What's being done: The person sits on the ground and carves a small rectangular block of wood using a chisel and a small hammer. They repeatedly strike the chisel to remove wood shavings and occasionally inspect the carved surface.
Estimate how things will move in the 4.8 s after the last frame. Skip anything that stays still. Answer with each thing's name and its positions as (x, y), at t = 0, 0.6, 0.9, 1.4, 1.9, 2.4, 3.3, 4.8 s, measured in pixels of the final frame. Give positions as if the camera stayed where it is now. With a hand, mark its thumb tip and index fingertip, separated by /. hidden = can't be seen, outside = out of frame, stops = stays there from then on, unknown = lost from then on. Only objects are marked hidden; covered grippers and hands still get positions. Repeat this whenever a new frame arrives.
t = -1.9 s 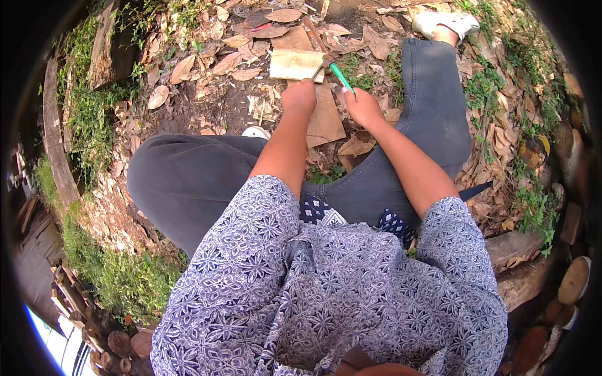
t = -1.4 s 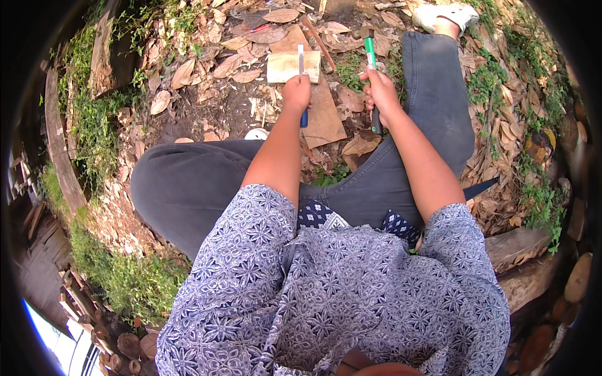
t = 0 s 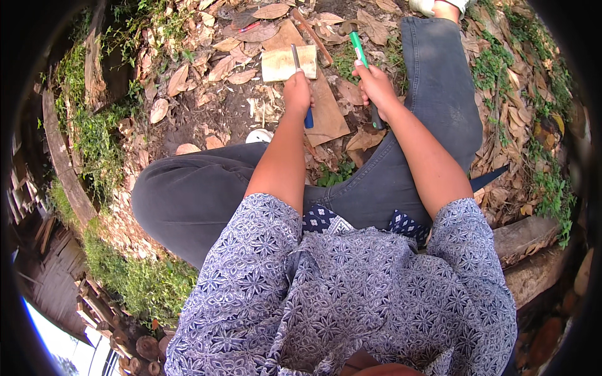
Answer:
small pale rectangular wood block: (287, 63) (287, 63) (297, 60) (342, 27) (372, 22) (379, 39) (378, 57) (300, 98)
blue-handled chisel: (302, 86) (340, 60) (341, 56) (370, 20) (400, 18) (405, 23) (406, 38) (343, 44)
small hammer with green and black handle: (365, 75) (342, 82) stops
left hand: (300, 70)/(308, 82) (334, 51)/(340, 55) (308, 78)/(308, 44) (332, 55)/(319, 5) (344, 46)/outside (356, 61)/(342, 3) (422, 262)/(458, 235) (264, 53)/(271, 65)
right hand: (356, 64)/(356, 78) (332, 73)/(335, 78) (338, 73)/(341, 77) (344, 44)/(348, 44) (361, 45)/(369, 39) (370, 61)/(378, 46) (371, 75)/(381, 53) (323, 76)/(331, 73)

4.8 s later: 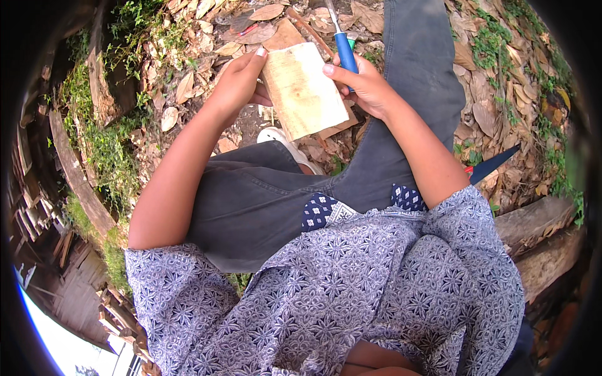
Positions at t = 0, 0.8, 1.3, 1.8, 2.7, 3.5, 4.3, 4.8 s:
small pale rectangular wood block: (303, 90) (299, 85) (284, 77) (290, 59) (298, 65) stops
blue-handled chisel: (340, 36) (337, 41) (333, 43) (334, 54) (342, 88) (335, 84) (335, 81) (318, 47)
left hand: (266, 52)/(274, 62) (296, 85)/(284, 77) (280, 78)/(271, 72) (297, 64)/(266, 53) (331, 85)/(272, 76) (331, 81)/(275, 76) (331, 79)/(275, 75) (331, 75)/(274, 73)
right hand: (324, 69)/(333, 65) (318, 66)/(326, 70) (330, 54)/(322, 65) (334, 61)/(333, 75) (346, 97)/(346, 84) (344, 95)/(339, 82) (342, 91)/(336, 81) (317, 54)/(315, 44)

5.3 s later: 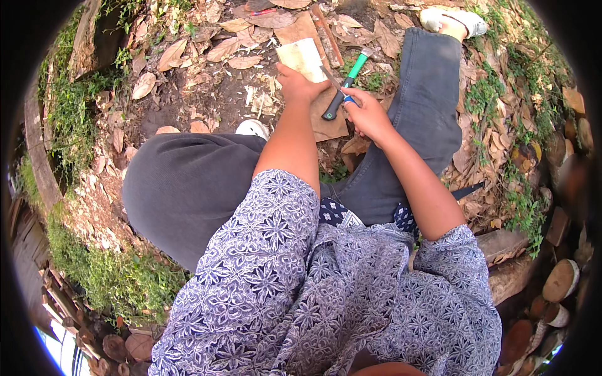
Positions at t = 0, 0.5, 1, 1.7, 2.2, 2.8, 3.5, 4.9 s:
blue-handled chisel: (342, 91) (337, 84) (328, 62) (341, 87) (325, 48) (336, 78) (348, 95) (335, 45)
right hand: (348, 104)/(343, 92) (339, 94)/(337, 84) (327, 66)/(327, 57) (345, 96)/(341, 81) (321, 54)/(320, 43) (339, 87)/(335, 73) (349, 102)/(347, 88) (334, 53)/(338, 36)

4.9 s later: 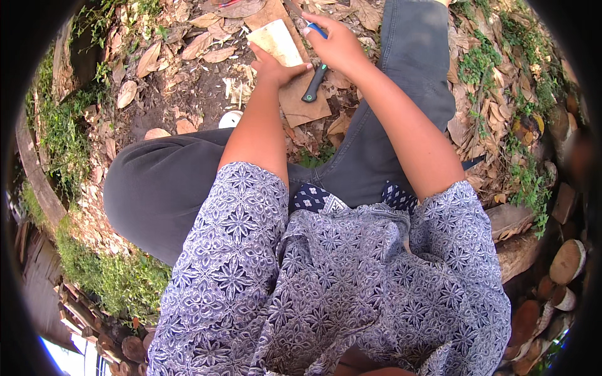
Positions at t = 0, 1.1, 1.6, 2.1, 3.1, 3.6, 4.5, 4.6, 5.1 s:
small pale rectangular wood block: (277, 43) (280, 42) (275, 45) (279, 40) (277, 40) (279, 37) (269, 30) stops
blue-handled chisel: (309, 23) (318, 70) (298, 47) (320, 75) (304, 28) (317, 76) (300, 61) (301, 62) (302, 65)
left hand: (313, 68)/(248, 44) (308, 69)/(249, 41) (308, 70)/(249, 42) (308, 67)/(250, 40) (306, 66)/(246, 39) (306, 65)/(246, 39) (294, 55)/(238, 31) (294, 55)/(237, 32) (306, 55)/(241, 38)
right hand: (308, 32)/(311, 14) (322, 83)/(319, 69) (304, 55)/(300, 42) (325, 89)/(320, 74) (304, 38)/(302, 29) (325, 91)/(317, 75) (302, 74)/(299, 60) (303, 75)/(299, 62) (305, 77)/(299, 65)

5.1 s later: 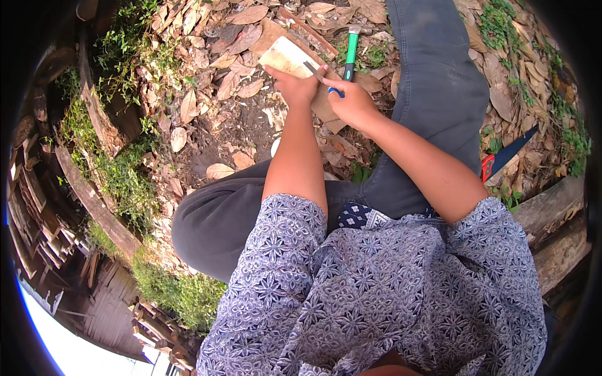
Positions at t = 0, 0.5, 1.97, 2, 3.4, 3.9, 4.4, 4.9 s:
blue-handled chisel: (325, 83) (320, 73) (336, 80) (336, 81) (334, 81) (297, 26) (332, 73) (333, 74)
right hand: (331, 94)/(323, 83) (326, 86)/(319, 77) (343, 88)/(334, 75) (343, 88)/(334, 75) (339, 91)/(334, 79) (302, 32)/(297, 16) (341, 82)/(335, 73) (338, 82)/(332, 73)

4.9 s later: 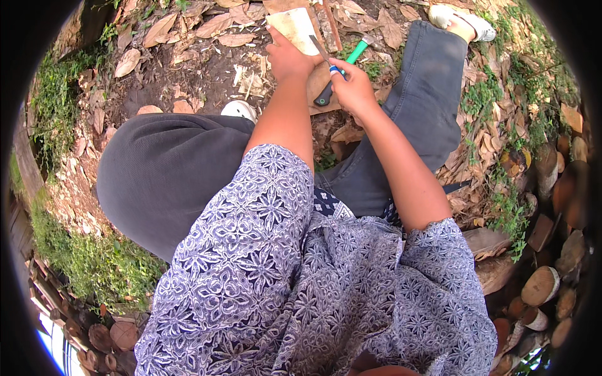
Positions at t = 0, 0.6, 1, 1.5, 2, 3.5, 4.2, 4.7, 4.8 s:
blue-handled chisel: (331, 64) (315, 50) (328, 73) (325, 77) (329, 76) (333, 72) (331, 22) (336, 71) (338, 74)
left hand: (321, 59)/(267, 30) (313, 47)/(258, 25) (321, 66)/(265, 40) (322, 64)/(266, 41) stops
right hand: (333, 73)/(329, 63) (318, 59)/(317, 48) (330, 82)/(328, 70) (327, 88)/(326, 76) (330, 87)/(328, 77) (338, 85)/(332, 73) (329, 28)/(331, 19) (340, 82)/(336, 71) (341, 86)/(337, 76)

